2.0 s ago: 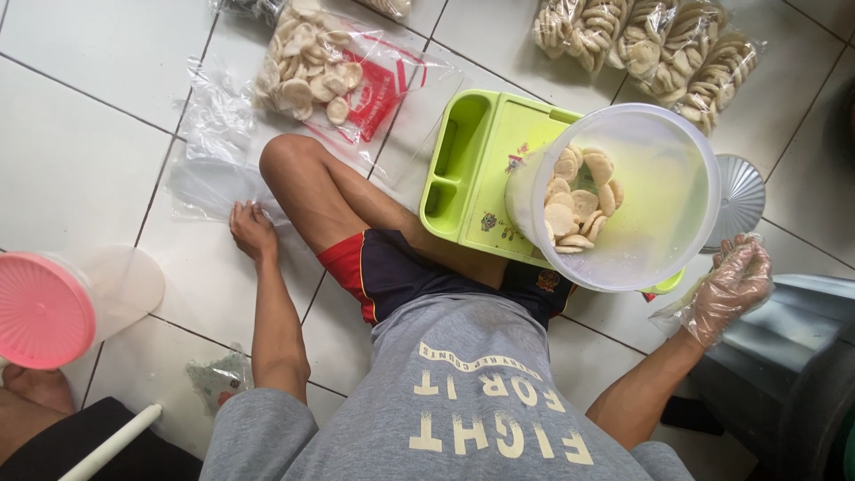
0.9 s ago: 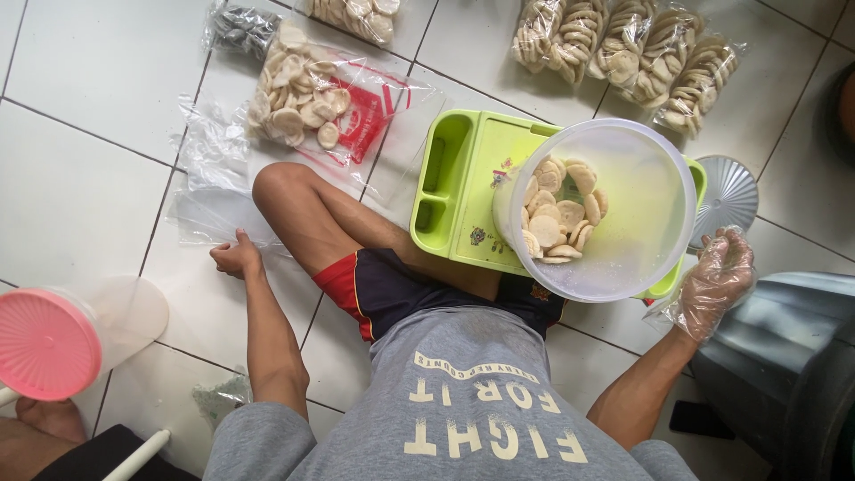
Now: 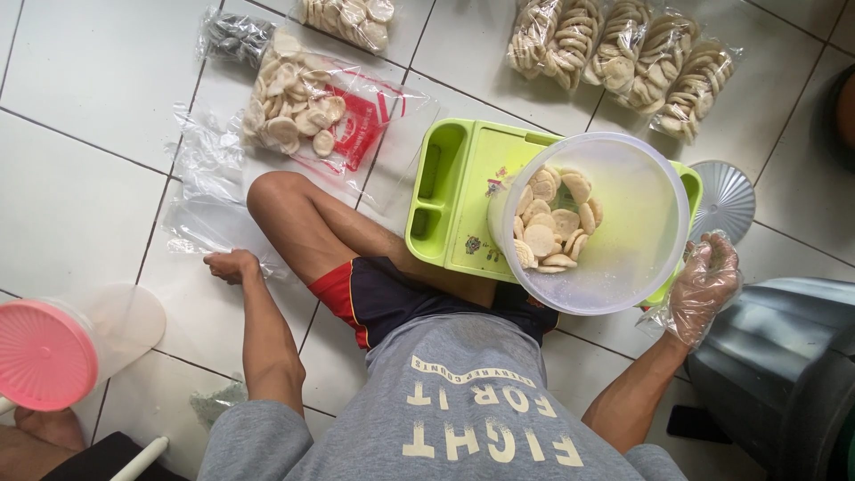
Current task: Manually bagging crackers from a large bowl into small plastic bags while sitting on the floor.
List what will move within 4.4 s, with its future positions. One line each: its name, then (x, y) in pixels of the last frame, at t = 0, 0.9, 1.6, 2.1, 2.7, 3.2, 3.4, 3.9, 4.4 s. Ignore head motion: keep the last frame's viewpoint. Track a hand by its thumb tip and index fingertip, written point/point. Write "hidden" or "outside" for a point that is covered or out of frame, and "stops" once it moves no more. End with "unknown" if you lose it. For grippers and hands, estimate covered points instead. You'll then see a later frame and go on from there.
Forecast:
small clear plastic bag: (220, 230) (214, 231) (217, 234) (220, 237) (200, 245) (132, 237) (125, 188) (390, 269) (430, 346)
left hand: (233, 252)/(224, 254) (225, 252)/(212, 257) (216, 256)/(214, 258) (226, 255)/(209, 267) (208, 249)/(196, 241) (132, 234)/(125, 227) (196, 213)/(144, 173) (411, 318)/(423, 283) (408, 317)/(421, 312)
right hand: (701, 251)/(708, 237) (692, 250)/(700, 235) (690, 249)/(698, 233) (691, 244)/(700, 229) (685, 243)/(695, 231) (710, 245)/(721, 227) (744, 235)/(765, 216) (464, 353)/(479, 277) (456, 336)/(457, 329)

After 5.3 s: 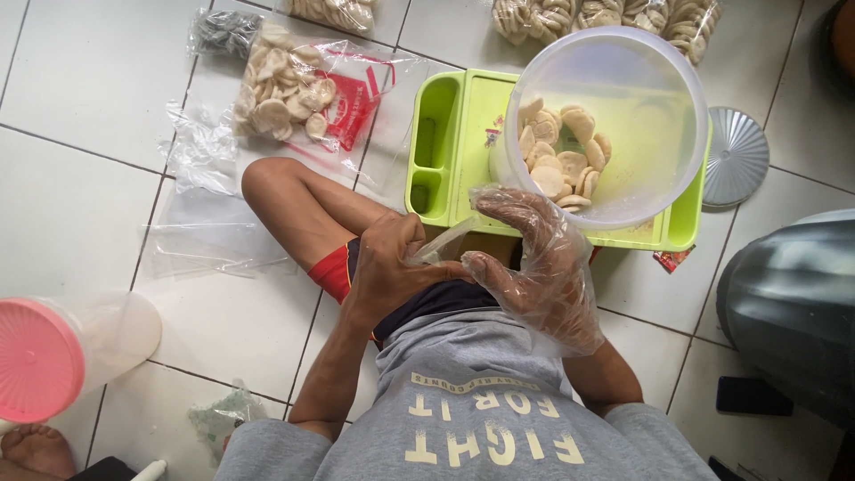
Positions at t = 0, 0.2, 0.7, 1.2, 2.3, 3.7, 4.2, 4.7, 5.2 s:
small clear plastic bag: (441, 244) (440, 249) (437, 257) (435, 246) (451, 259) (442, 249) (437, 252) (448, 254) (431, 257)
left hand: (471, 270)/(407, 259) (471, 272)/(412, 264) (466, 271)/(422, 261) (409, 245)/(407, 249) (408, 237)/(421, 254) (406, 249)/(413, 249) (409, 256)/(409, 282) (423, 255)/(428, 245) (417, 258)/(418, 247)
right hand: (458, 259)/(475, 204) (453, 267)/(454, 227) (458, 253)/(465, 251) (462, 246)/(470, 251) (501, 249)/(498, 258) (480, 248)/(476, 238) (470, 256)/(462, 251) (469, 242)/(460, 227) (436, 266)/(421, 248)

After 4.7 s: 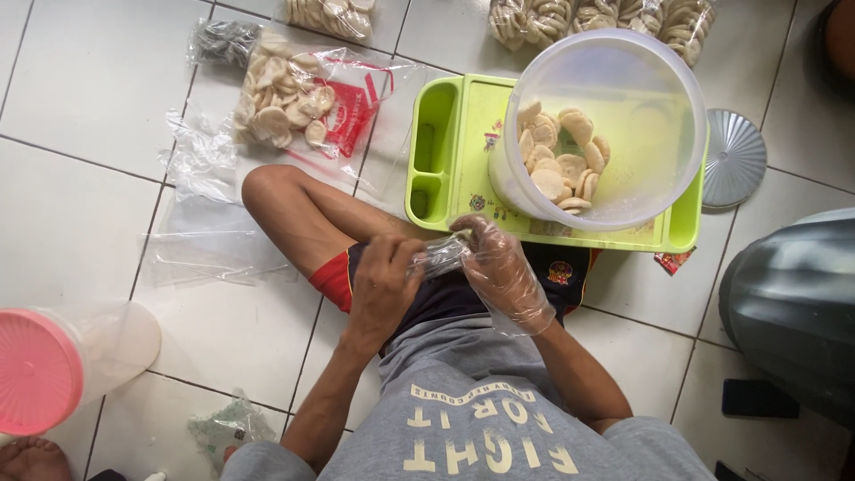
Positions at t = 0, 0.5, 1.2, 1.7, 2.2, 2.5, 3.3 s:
small clear plastic bag: (441, 255) (423, 259) (427, 249) (418, 232) (435, 249) (442, 255) (438, 239)
left hand: (416, 257)/(421, 247) (410, 260)/(410, 249) (404, 258)/(408, 258) (410, 260)/(411, 263) (410, 260)/(434, 247) (413, 259)/(437, 231) (405, 245)/(424, 212)
right hand: (462, 242)/(451, 227) (429, 268)/(412, 251) (429, 275)/(422, 265) (422, 268)/(418, 251) (456, 283)/(447, 274) (556, 137)/(544, 120) (534, 146)/(552, 152)

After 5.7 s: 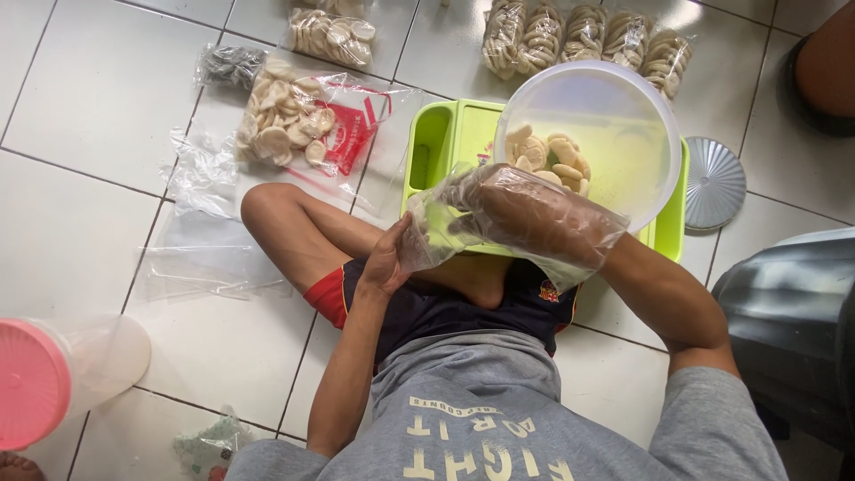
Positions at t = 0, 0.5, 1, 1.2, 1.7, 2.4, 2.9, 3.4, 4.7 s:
small clear plastic bag: (438, 224) (442, 209) (451, 202) (449, 199) (451, 198) (442, 200) (446, 219) (439, 205) (441, 198)
handful of round crackers: hidden hidden hidden hidden (519, 164) (480, 195) (430, 201) (423, 203) (425, 216)
right hand: (508, 192)/(484, 174) (478, 204)/(447, 187) (524, 191)/(524, 159) (517, 215)/(528, 195) (510, 174)/(533, 180) (478, 202)/(474, 178) (486, 283)/(476, 218) (459, 273)/(463, 234) (469, 205)/(470, 201)

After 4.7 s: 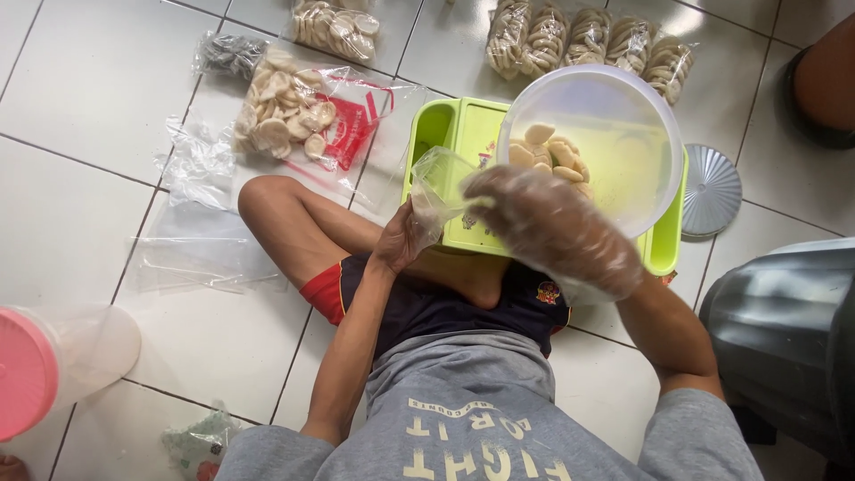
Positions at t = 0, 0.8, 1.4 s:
right hand: (473, 200)/(474, 196) (538, 233)/(542, 212) (544, 166)/(557, 168)

